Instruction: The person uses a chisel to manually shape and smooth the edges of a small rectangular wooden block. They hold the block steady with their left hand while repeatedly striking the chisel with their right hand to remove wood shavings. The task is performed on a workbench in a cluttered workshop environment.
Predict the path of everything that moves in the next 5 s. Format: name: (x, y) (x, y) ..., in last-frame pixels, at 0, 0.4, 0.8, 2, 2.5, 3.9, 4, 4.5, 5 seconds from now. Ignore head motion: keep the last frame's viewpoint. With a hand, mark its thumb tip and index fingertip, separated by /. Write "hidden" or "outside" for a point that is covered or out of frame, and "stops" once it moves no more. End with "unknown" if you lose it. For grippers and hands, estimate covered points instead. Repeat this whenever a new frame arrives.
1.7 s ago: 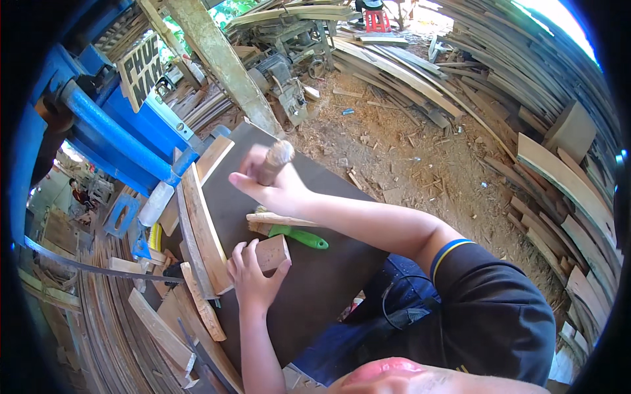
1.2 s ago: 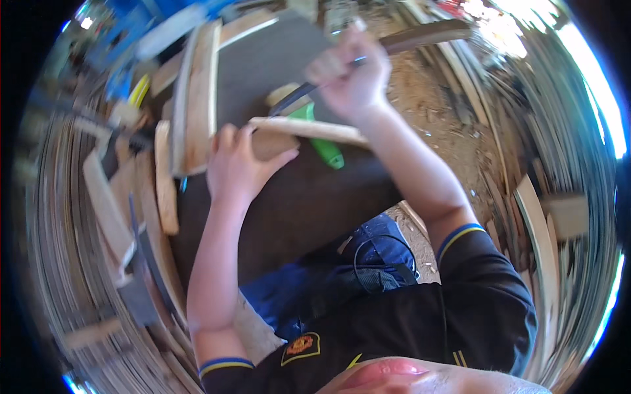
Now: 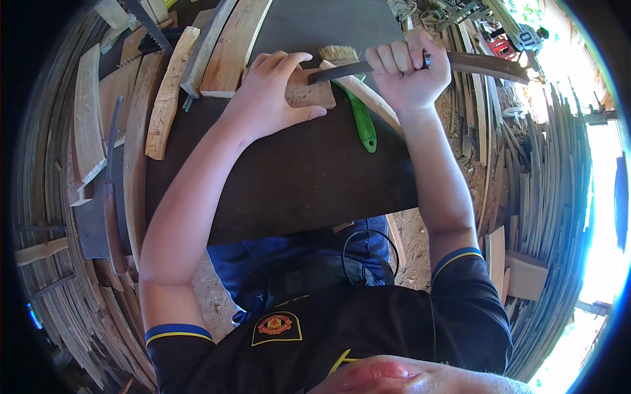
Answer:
long chisel with brown wooden handle: (419, 62) (413, 62) (412, 63) (434, 62) (438, 67) (417, 65) (430, 60) (436, 63) (424, 61)
left hand: (316, 108)/(309, 56) (316, 110)/(311, 55) (316, 112)/(313, 52) (317, 110)/(310, 51) (316, 109)/(310, 52) (304, 102)/(309, 59) stops
right hand: (425, 37)/(422, 64) (415, 39)/(414, 64) (406, 41)/(406, 63) (432, 44)/(432, 64) (436, 50)/(435, 69) (410, 46)/(414, 67) (424, 41)/(427, 64) (429, 44)/(431, 66) (421, 44)/(421, 64)

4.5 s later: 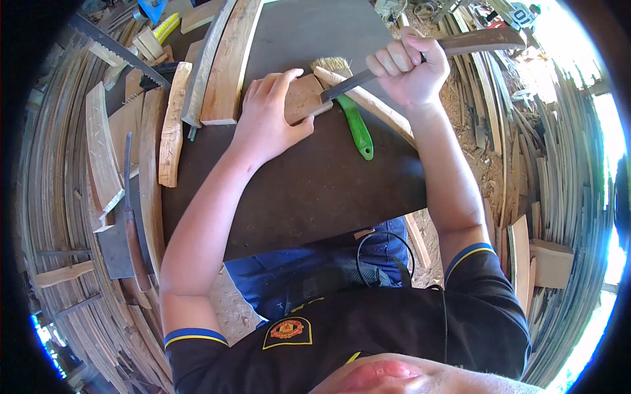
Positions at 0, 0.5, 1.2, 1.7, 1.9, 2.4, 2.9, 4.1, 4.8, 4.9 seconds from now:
long chisel with brown wooden handle: (421, 57) (409, 57) (422, 54) (421, 59) (401, 62) (392, 67) (394, 67) (421, 58) (401, 64) (400, 64)
small rectangular wooden block: (304, 98) (305, 98) (304, 98) (307, 102) (308, 101) (312, 107) (311, 108) (309, 112) stops
left hand: (303, 114)/(300, 71) (302, 114)/(301, 68) (304, 115)/(301, 64) (309, 119)/(305, 66) (309, 119)/(304, 63) (312, 123)/(307, 65) (312, 126)/(311, 60) (286, 137)/(287, 71) stops
right hand: (409, 39)/(417, 60) (401, 41)/(406, 61) (413, 38)/(419, 58) (410, 43)/(416, 61) (392, 47)/(397, 66) (375, 55)/(383, 74) (377, 55)/(385, 72) (412, 42)/(419, 62) (399, 44)/(405, 65) (395, 46)/(402, 65)

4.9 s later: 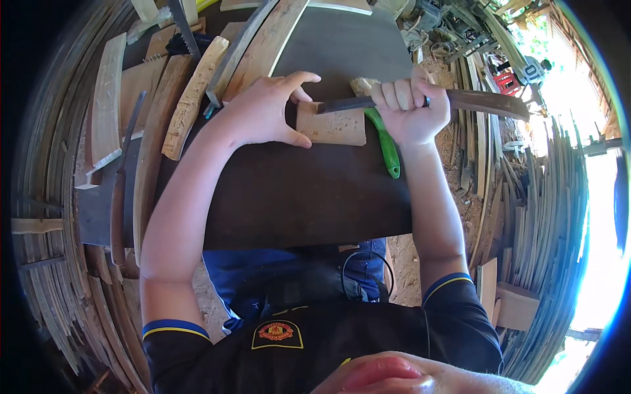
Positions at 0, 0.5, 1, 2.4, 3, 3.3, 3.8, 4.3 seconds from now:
long chisel with brown wooden handle: (424, 100) (429, 100) (433, 100) (433, 98) (430, 102) (416, 105) (430, 103) (438, 102)
left hand: (303, 143)/(320, 80) (307, 144)/(320, 62) (309, 141)/(318, 53) (310, 137)/(319, 50) (311, 136)/(320, 50) (310, 136)/(320, 53) (309, 135)/(318, 53) (316, 139)/(320, 58)
right hand: (425, 83)/(425, 101) (433, 83)/(430, 100) (434, 85)/(432, 102) (432, 82)/(430, 99) (427, 85)/(422, 100) (410, 88)/(410, 105) (426, 86)/(424, 102) (435, 87)/(432, 104)

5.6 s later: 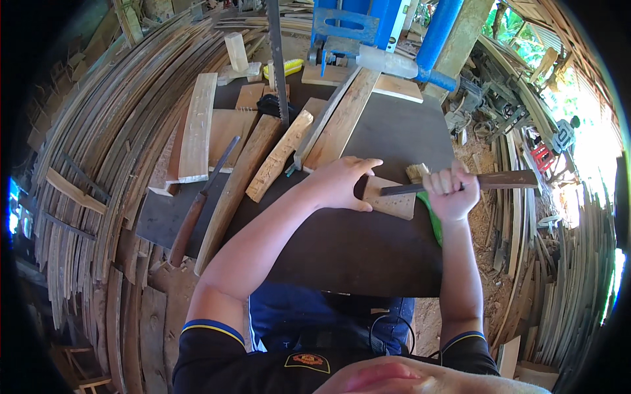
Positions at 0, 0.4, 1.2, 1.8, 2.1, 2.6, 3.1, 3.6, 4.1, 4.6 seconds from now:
left hand: (368, 206)/(381, 159) (369, 207)/(382, 163) (372, 210)/(384, 166) (377, 210)/(383, 165) (374, 211)/(383, 166) (370, 210)/(380, 170) (370, 209)/(381, 174) (369, 206)/(379, 172) (370, 206)/(380, 171) (370, 205)/(383, 164)

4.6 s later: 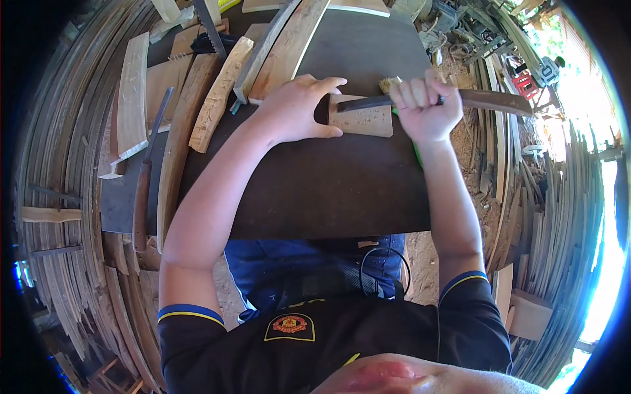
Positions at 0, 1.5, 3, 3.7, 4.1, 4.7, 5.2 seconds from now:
long chisel with brown wooden handle: (436, 99) (447, 99) (431, 101) (451, 98) (436, 101) (429, 101) (426, 98)
small rectangular wooden block: (360, 115) (359, 115) (358, 116) (356, 115) (357, 116) (350, 116) (347, 115)
left hand: (334, 130)/(343, 82) (334, 131)/(341, 78) (332, 133)/(339, 80) (331, 134)/(336, 76) (329, 135)/(336, 77) (328, 135)/(332, 76) (324, 135)/(327, 78)
right hand: (436, 82)/(437, 99) (446, 84)/(445, 100) (426, 88)/(427, 102) (437, 84)/(439, 100) (420, 86)/(421, 101) (409, 87)/(411, 102) (400, 87)/(405, 102)

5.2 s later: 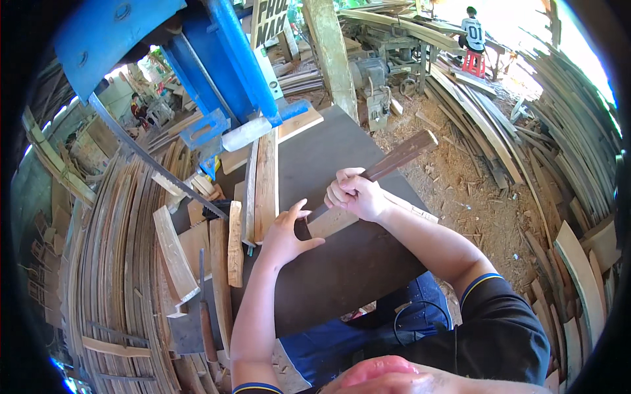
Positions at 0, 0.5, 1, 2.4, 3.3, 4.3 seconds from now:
right hand: (343, 184)/(356, 190) (333, 191)/(348, 199) (334, 193)/(349, 199) (355, 172)/(368, 182) (354, 177)/(364, 188) (347, 187)/(357, 197)

